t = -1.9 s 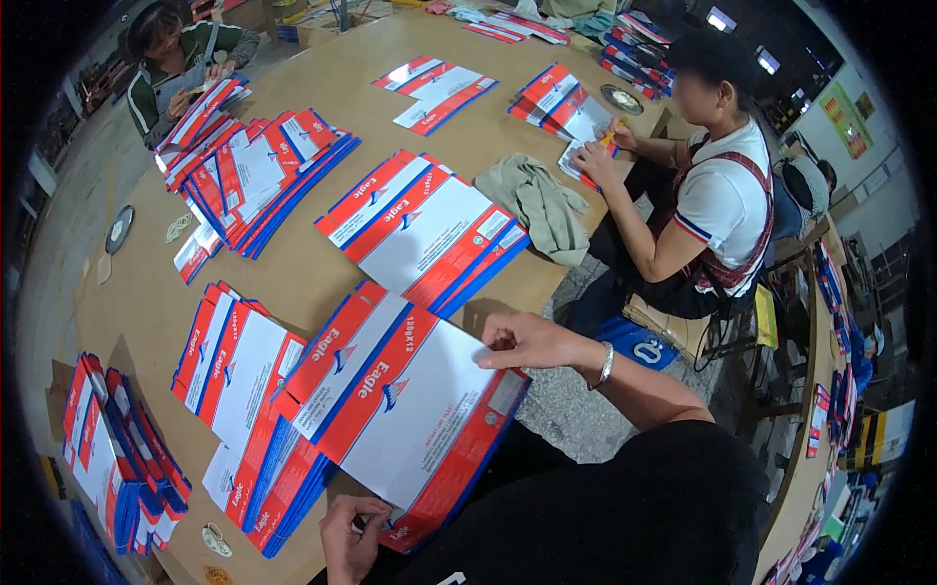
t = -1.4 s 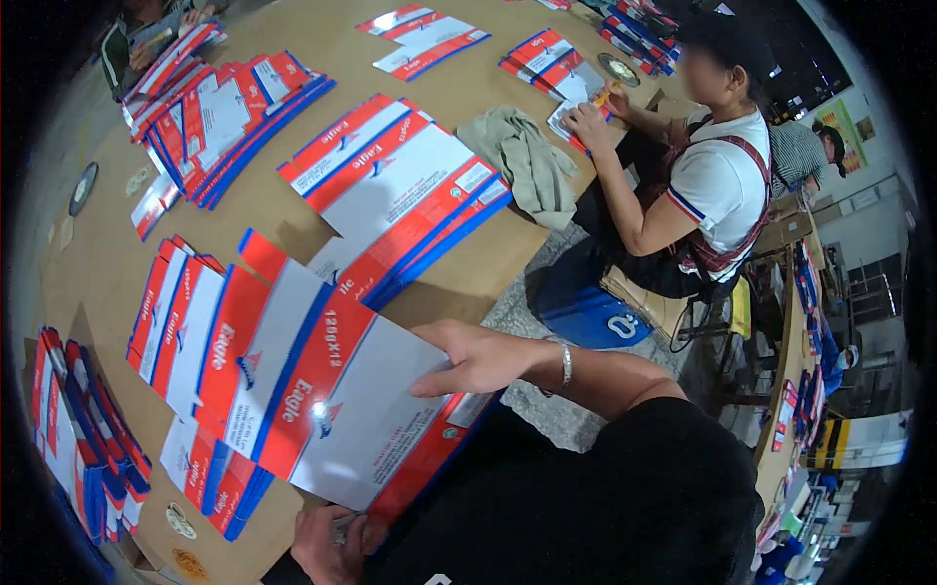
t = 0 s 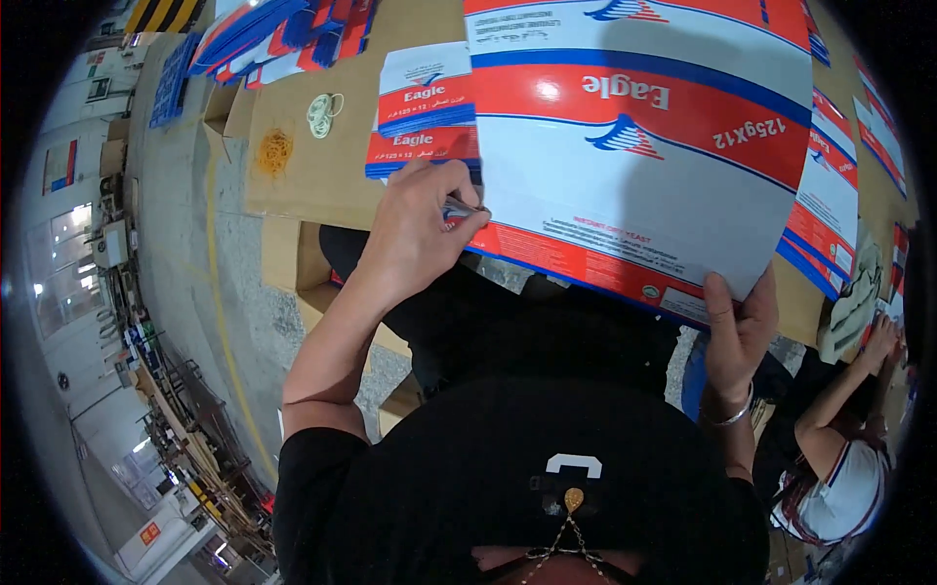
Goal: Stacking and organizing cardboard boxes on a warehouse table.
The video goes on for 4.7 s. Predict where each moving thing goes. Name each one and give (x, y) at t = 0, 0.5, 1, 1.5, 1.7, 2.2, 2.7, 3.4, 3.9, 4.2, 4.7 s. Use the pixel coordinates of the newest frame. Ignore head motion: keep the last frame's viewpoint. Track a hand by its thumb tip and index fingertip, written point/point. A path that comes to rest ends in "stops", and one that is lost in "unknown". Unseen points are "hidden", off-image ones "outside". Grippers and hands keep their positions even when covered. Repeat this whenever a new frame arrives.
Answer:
red, white and blue flat Eagle carton: (622, 132) (621, 140) (618, 137) (634, 122) (636, 116) (638, 128) (632, 125) (587, 114) (626, 123) (627, 129) (594, 125)
left hand: (476, 225)/(463, 212) (467, 209)/(452, 204) (470, 194)/(465, 190) (480, 197)/(480, 193) (477, 193)/(479, 190) (477, 198)/(481, 197) (483, 198)/(476, 175) (449, 180)/(449, 167) (455, 181)/(459, 167) (465, 183)/(460, 173) (453, 182)/(452, 176)
right hand: (713, 280)/(728, 236) (686, 307)/(714, 253) (680, 301)/(709, 251) (708, 260)/(721, 217) (714, 252)/(720, 214) (708, 255)/(712, 217) (708, 264)/(724, 229) (653, 273)/(666, 249) (676, 256)/(686, 229) (676, 263)/(687, 241) (657, 265)/(666, 236)

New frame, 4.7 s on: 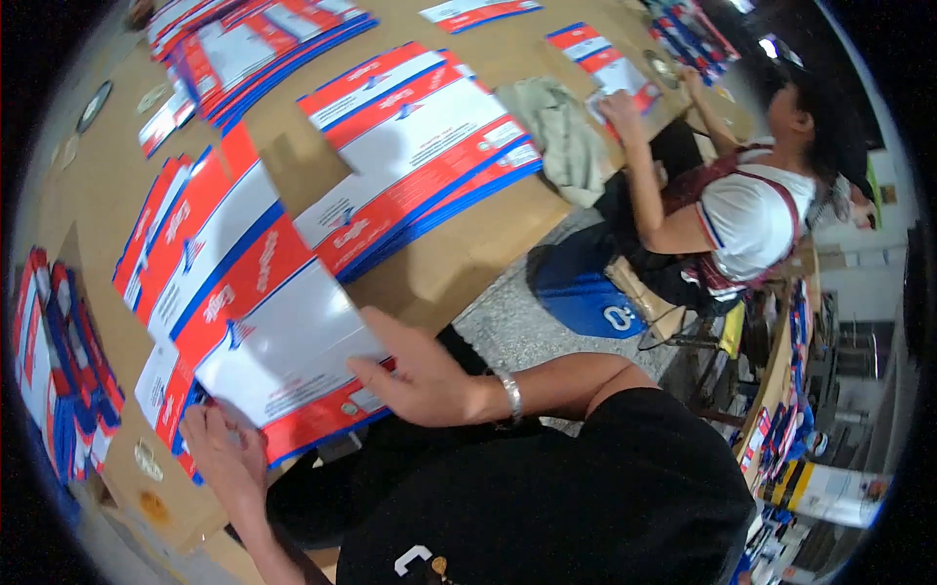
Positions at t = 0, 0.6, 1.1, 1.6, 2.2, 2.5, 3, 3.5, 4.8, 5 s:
red, white and blue flat Eagle carton: (249, 314) (204, 353) (196, 354) (222, 323) (106, 221) (118, 125) (115, 178) (123, 184) (91, 318) (91, 318)
red, white and blue flat Eagle carton: (151, 234) (151, 234) (151, 234) (151, 234) (151, 234) (152, 291) (172, 302) (193, 301) (236, 327) (234, 318)
stack of flat Eagle cartons: (168, 406) (168, 406) (168, 406) (168, 406) (168, 406) (176, 287) (200, 295) (219, 298) (248, 331) (245, 322)
left hand: (233, 425)/(226, 424) (260, 419)/(250, 416) (271, 446)/(260, 454) (243, 421)/(231, 407) (155, 421)/(148, 418) (190, 370)/(165, 351) (219, 392)/(185, 361) (198, 367)/(173, 353) (273, 447)/(202, 395) (269, 448)/(199, 383)
right hand: (356, 363)/(348, 334) (384, 319)/(374, 276) (382, 322)/(377, 276) (378, 342)/(370, 306) (398, 161)/(409, 122) (270, 59)/(278, 46) (187, 102)/(193, 103) (186, 119)/(191, 117) (290, 251)/(294, 204) (289, 245)/(299, 207)

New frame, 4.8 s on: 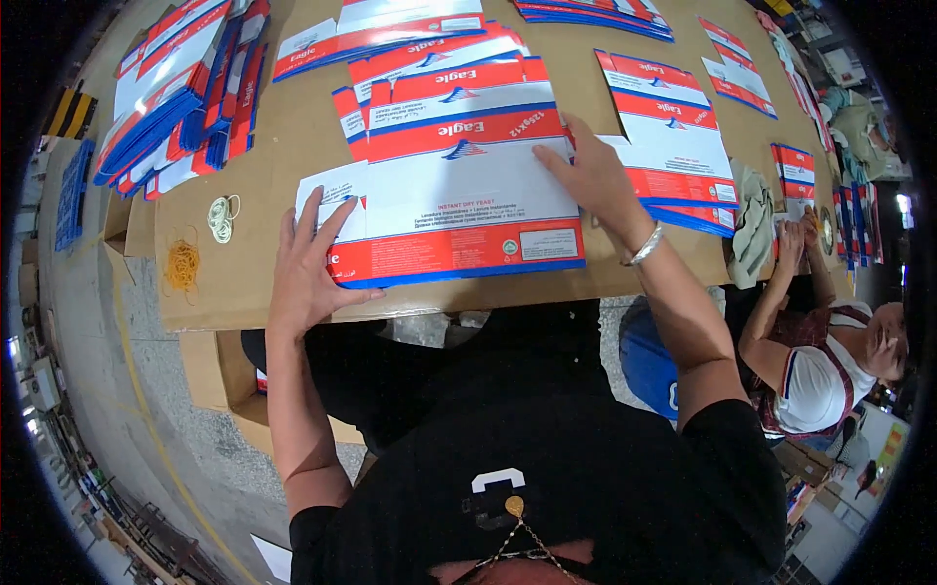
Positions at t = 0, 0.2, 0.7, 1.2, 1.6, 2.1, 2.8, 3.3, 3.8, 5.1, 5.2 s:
red, white and blue flat Eagle carton: (466, 168) (467, 160) (468, 148) (459, 162) (462, 186) (468, 189) (510, 176) (512, 187) (544, 157) (725, 156) (725, 156)
stack of flat Eagle cartons: (466, 180) (465, 171) (465, 161) (457, 175) (459, 200) hidden hidden hidden hidden (434, 159) (436, 160)
left hand: (378, 298)/(349, 204) (374, 297)/(350, 193) (371, 280)/(354, 167) (385, 298)/(361, 192) (368, 314)/(357, 210) (395, 315)/(377, 225) (378, 269)/(356, 234) (381, 302)/(357, 282) (346, 275)/(331, 243) (370, 270)/(334, 191) (371, 276)/(338, 194)
right hand: (538, 150)/(555, 120) (537, 145)/(554, 125) (538, 131)/(549, 126) (539, 151)/(549, 142) (550, 239)/(567, 188) (567, 214)/(593, 171) (616, 219)/(601, 198) (623, 222)/(607, 206) (607, 208)/(591, 194) (749, 288)/(760, 260) (765, 328)/(777, 305)

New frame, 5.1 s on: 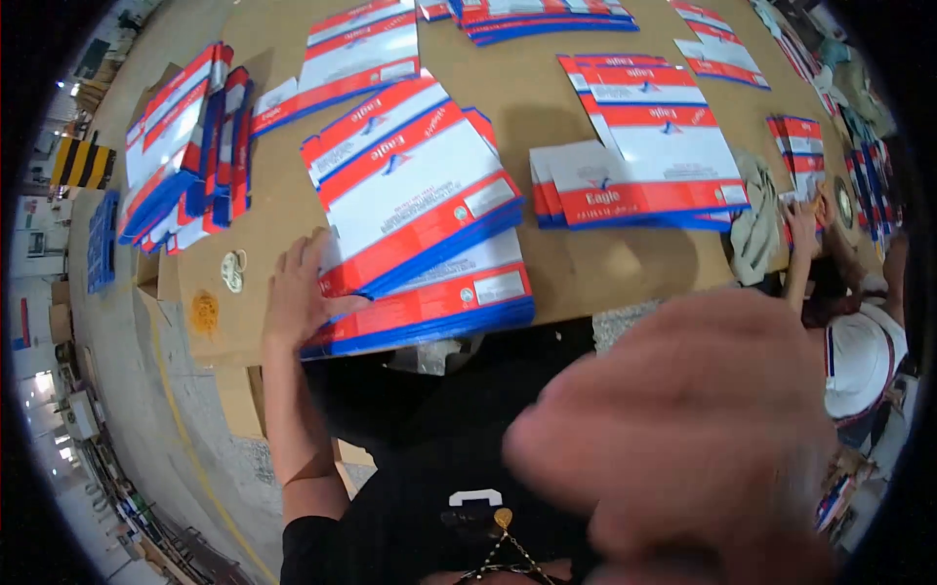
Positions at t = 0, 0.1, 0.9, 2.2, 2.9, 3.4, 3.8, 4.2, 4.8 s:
red, white and blue flat Eagle carton: (410, 183) (413, 182) (410, 165) (451, 200) (467, 170) (449, 158) (425, 111) (395, 9) (267, 114)
stack of flat Eagle cartons: (417, 197) (420, 198) (412, 185) (406, 292) stops
left hand: (362, 305)/(326, 236) (365, 310)/(331, 238) (353, 325)/(302, 230) (357, 298)/(337, 298) (366, 288)/(342, 285) (338, 281)/(320, 270) (336, 244)/(330, 217) (332, 276)/(292, 229) (348, 276)/(316, 211)
right hand: (678, 315)/(673, 283) (707, 361)/(708, 336) (601, 159)/(635, 66) (617, 251)/(617, 209) (602, 226)/(599, 193) (565, 223)/(552, 197) (551, 143)/(535, 137) (473, 5)/(476, 8) (489, 163)/(496, 140)

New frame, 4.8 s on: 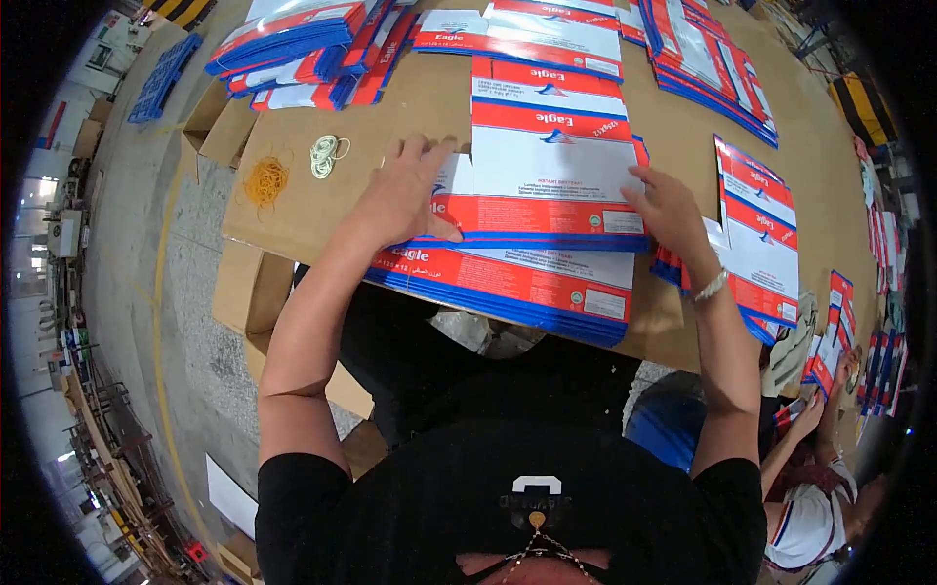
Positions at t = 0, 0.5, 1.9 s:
red, white and blue flat Eagle carton: (553, 154) (612, 174) (631, 142)
left hand: (453, 228)/(452, 149) (454, 228)/(460, 198) (469, 226)/(468, 211)
right hand: (627, 191)/(635, 173) (712, 229)/(688, 205) (716, 226)/(699, 210)

